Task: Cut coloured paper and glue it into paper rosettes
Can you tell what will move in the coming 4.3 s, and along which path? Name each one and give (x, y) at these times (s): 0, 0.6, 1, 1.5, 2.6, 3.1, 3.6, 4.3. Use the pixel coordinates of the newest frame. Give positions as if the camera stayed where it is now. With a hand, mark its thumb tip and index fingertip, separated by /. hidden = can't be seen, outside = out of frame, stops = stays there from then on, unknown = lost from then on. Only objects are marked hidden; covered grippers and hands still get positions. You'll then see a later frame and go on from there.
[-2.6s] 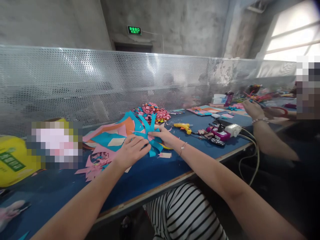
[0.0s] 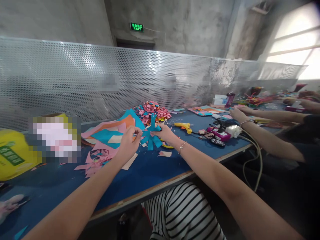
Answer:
peach, pink and blue paper rosette: (153, 132) (147, 135) (146, 137) (147, 134) (153, 130) (149, 132) (147, 132) (146, 132)
right hand: (150, 133)/(152, 134) (146, 137)/(148, 136) (146, 138)/(148, 137) (146, 136)/(150, 135) (150, 133)/(150, 132) (154, 133)/(147, 135) stops

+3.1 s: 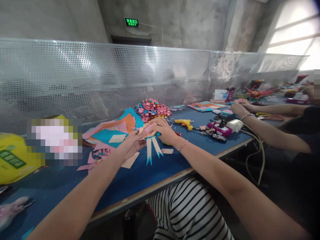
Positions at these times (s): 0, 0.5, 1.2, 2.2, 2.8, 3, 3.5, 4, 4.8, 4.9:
peach, pink and blue paper rosette: (149, 130) (147, 130) (146, 130) (145, 133) (146, 136) (146, 136) (148, 142) stops
left hand: (149, 132)/(147, 131) (149, 140)/(142, 128) (148, 139)/(141, 129) (143, 135)/(137, 126) (144, 134)/(140, 126) (143, 132)/(140, 127) (124, 135)/(124, 132) unknown
right hand: (155, 130)/(147, 133) (155, 131)/(148, 132) (156, 130)/(150, 127) (153, 123)/(152, 124) (152, 127)/(151, 123) (151, 132)/(150, 125) (153, 137)/(151, 132) (169, 124)/(168, 116) (160, 132)/(160, 131) (161, 132)/(161, 132)

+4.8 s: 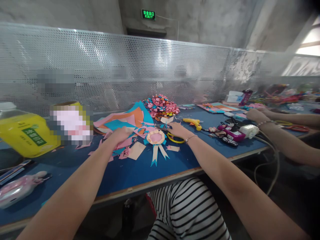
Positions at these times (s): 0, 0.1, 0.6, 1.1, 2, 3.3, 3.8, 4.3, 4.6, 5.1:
yellow and red scissors: (174, 137) (174, 137) (174, 137) (174, 137) (174, 137) (174, 137) (174, 137) (174, 136) (175, 135) (172, 121)
beige paper rectangle: (130, 129) (130, 129) (128, 127) (136, 113) (153, 120) (142, 115) (143, 125) stops
left hand: (133, 133)/(132, 133) (132, 133)/(131, 130) (121, 125)/(124, 122) (134, 116)/(129, 114) (157, 125)/(151, 128) (138, 118)/(137, 123) unknown
right hand: (167, 128)/(167, 127) (168, 128)/(168, 128) (170, 129)/(169, 129) (167, 120)/(165, 120) (156, 127)/(156, 130) (171, 115)/(172, 120) (176, 120)/(171, 119) (172, 138)/(175, 130) (174, 138)/(175, 129) (171, 124)/(174, 118)

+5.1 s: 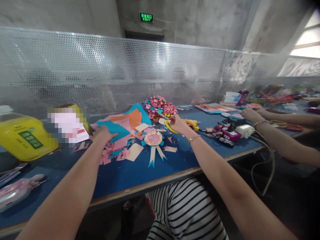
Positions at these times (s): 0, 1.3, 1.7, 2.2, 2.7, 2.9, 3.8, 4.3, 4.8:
yellow and red scissors: (169, 122) (165, 120) (165, 121) (166, 121) (163, 126) (160, 126) stops
long blue paper sheet: (114, 129) (110, 128) (106, 116) (107, 106) (108, 87) (97, 80) (110, 81) (112, 80) (109, 83)
left hand: (118, 133)/(103, 127) (114, 130)/(101, 123) (104, 123)/(98, 122) unknown
right hand: (169, 125)/(172, 119) (165, 122)/(167, 117) (164, 124)/(166, 118) (164, 120)/(164, 114) (158, 126)/(157, 121) (155, 129)/(156, 124) (154, 128)/(156, 126) stops

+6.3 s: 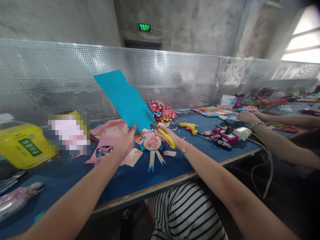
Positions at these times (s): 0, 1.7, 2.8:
long blue paper sheet: (125, 101) (132, 105) (133, 106)
left hand: (138, 124)/(136, 123) (145, 127)/(143, 125) (146, 128)/(145, 124)

